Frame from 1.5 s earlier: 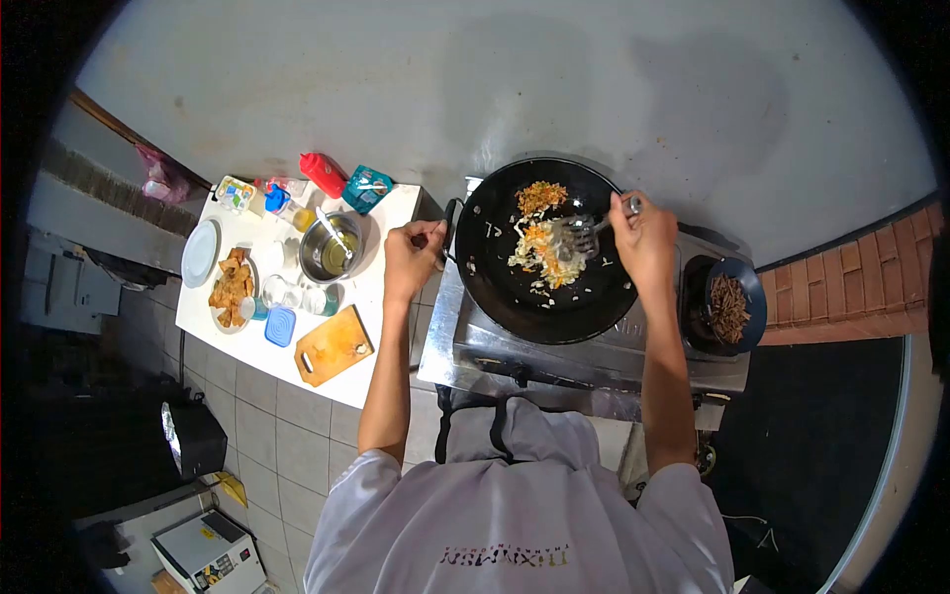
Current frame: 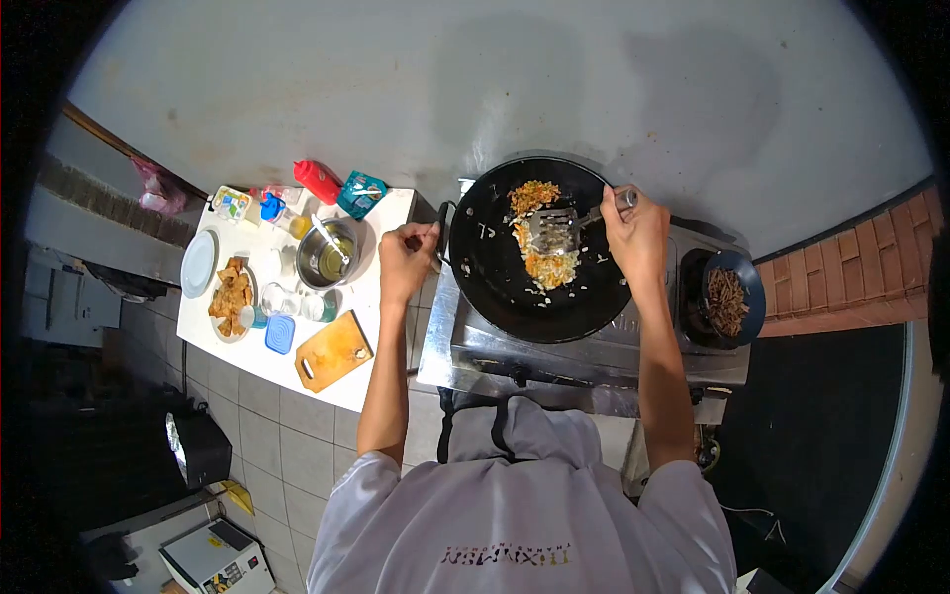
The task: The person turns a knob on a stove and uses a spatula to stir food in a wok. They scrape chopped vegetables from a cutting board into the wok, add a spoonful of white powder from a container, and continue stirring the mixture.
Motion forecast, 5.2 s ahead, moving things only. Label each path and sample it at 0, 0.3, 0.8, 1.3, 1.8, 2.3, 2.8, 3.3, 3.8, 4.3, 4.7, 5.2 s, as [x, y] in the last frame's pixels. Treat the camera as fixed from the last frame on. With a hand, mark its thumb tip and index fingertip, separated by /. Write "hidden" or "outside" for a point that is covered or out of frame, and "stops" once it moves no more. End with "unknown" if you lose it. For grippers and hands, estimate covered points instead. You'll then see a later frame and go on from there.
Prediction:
slotted metal spatula: [567, 227] [575, 237] [558, 244] [553, 237] [553, 230] [565, 225] [565, 240] [569, 246] [558, 233] [605, 254] [535, 242] [571, 245]
pile of chopped vegetables: [545, 252] [543, 254] [544, 258] [543, 259] [540, 260] [543, 263] [544, 262] [545, 261] [547, 263] [534, 250] [510, 242] [529, 241]
right hand: [604, 188]/[617, 210] [609, 198]/[619, 218] [570, 223]/[580, 227] [568, 202]/[580, 210] [584, 184]/[593, 205] [612, 187]/[615, 208] [613, 192]/[617, 217] [618, 205]/[620, 229] [604, 199]/[607, 221] [629, 220]/[638, 234] [567, 226]/[576, 231] [602, 218]/[606, 231]

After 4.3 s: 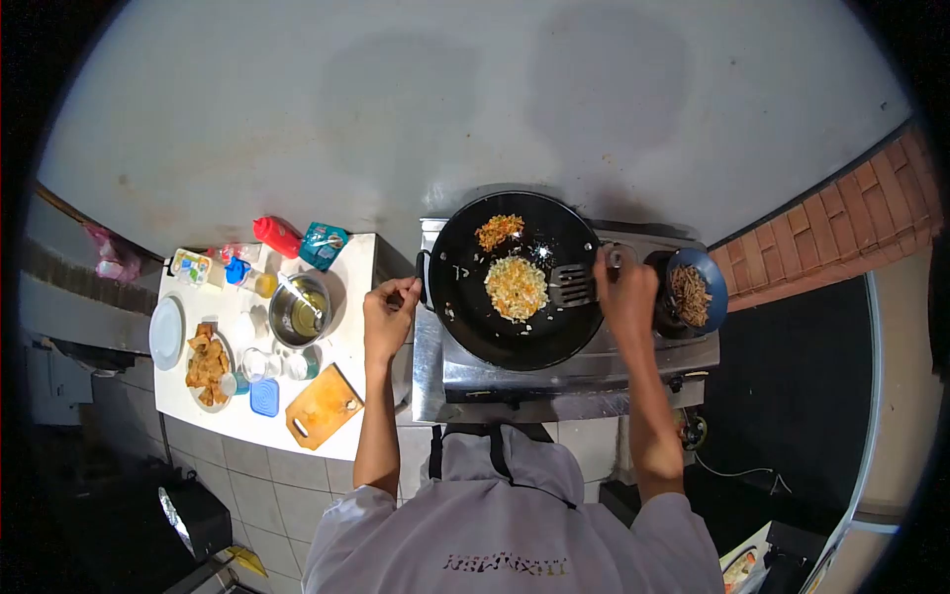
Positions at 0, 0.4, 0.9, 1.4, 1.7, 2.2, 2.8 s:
slotted metal spatula: [582, 282] [517, 282] [549, 278] [569, 261] [534, 269] [548, 272] [590, 282]
pile of chopped vegetables: [515, 288] [493, 284] [510, 280] [524, 286] [510, 296] [512, 292] [524, 289]
right hand: [600, 248]/[609, 258] [547, 264]/[554, 267] [576, 251]/[579, 260] [602, 235]/[604, 248] [557, 244]/[562, 254] [595, 248]/[596, 256] [620, 253]/[624, 262]

